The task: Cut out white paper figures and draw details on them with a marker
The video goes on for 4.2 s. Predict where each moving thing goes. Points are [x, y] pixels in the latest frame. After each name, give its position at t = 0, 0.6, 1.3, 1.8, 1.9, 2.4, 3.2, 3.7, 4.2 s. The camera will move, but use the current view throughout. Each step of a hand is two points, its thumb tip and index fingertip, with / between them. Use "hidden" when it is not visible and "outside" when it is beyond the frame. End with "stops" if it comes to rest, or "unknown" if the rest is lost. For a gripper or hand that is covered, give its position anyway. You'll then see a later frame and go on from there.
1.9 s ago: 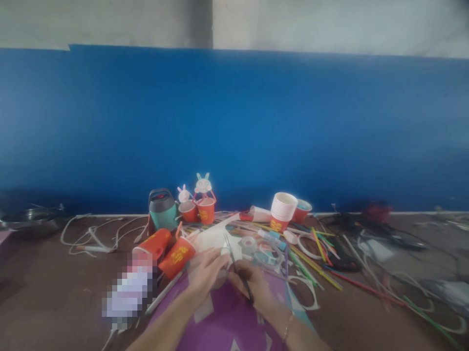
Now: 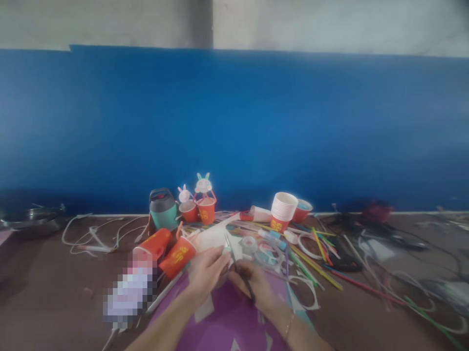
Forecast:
left hand: [231, 251]/[224, 265] [229, 252]/[222, 265] [231, 252]/[229, 265] [230, 256]/[224, 268] [229, 256]/[224, 267] [228, 256]/[221, 269] [229, 255]/[224, 269] [229, 258]/[221, 272] [227, 261]/[219, 272]

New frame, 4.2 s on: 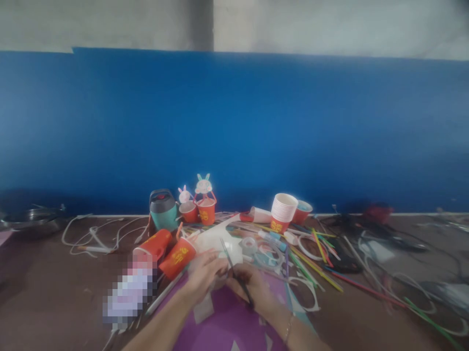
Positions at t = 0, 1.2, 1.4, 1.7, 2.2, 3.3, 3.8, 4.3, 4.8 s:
black-handled scissors: [232, 268] [247, 256] [245, 257] [242, 257] [233, 254] [222, 256] [209, 254] stops
small white paper cutout: [223, 256] [231, 278] [233, 282] stops
left hand: [227, 262]/[219, 273] [228, 256]/[223, 271] [215, 244]/[220, 252] [216, 254]/[217, 247] [206, 277]/[212, 264] [232, 255]/[233, 255] [208, 256]/[206, 255] [208, 264]/[210, 258] [222, 275]/[227, 275]
right hand: [223, 281]/[232, 286] [236, 262]/[241, 273] unknown

